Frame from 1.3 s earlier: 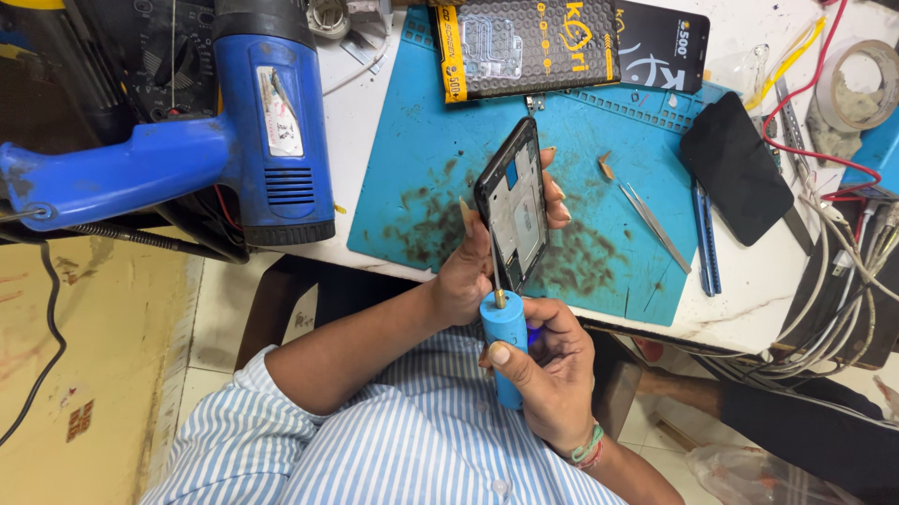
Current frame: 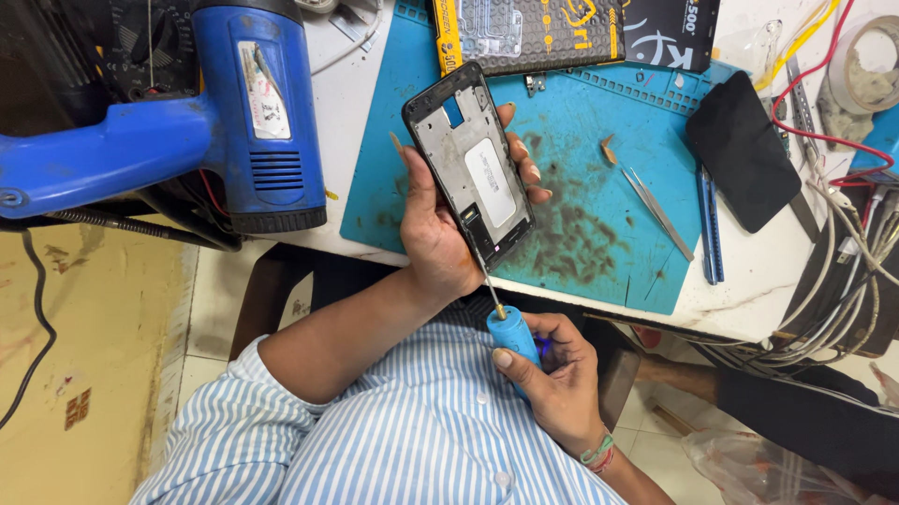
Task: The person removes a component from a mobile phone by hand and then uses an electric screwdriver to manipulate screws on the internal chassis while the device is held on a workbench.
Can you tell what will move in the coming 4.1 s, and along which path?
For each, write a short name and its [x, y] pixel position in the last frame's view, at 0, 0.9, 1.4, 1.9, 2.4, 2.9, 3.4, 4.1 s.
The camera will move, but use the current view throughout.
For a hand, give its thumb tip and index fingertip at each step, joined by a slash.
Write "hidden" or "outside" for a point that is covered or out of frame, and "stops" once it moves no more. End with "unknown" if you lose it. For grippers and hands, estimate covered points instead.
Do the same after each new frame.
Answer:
black phone chassis with metal plate: [468, 166] [469, 167] [467, 165] [467, 162] [467, 164] [446, 177] [450, 181] [483, 157]
blue electric screwdriver: [513, 344] [508, 343] [513, 345] [510, 343] [512, 345] [521, 348] [518, 348] [594, 325]
left hand: [399, 150]/[505, 118] [396, 153]/[502, 118] [395, 150]/[502, 115] [395, 154]/[500, 113] [396, 181]/[493, 110] [362, 260]/[464, 139] [377, 266]/[470, 154] [394, 170]/[513, 115]
right hand: [499, 353]/[511, 324] [495, 354]/[504, 325] [500, 357]/[507, 326] [500, 355]/[507, 326] [502, 357]/[508, 329] [509, 362]/[517, 332] [507, 361]/[513, 331] [584, 336]/[610, 308]

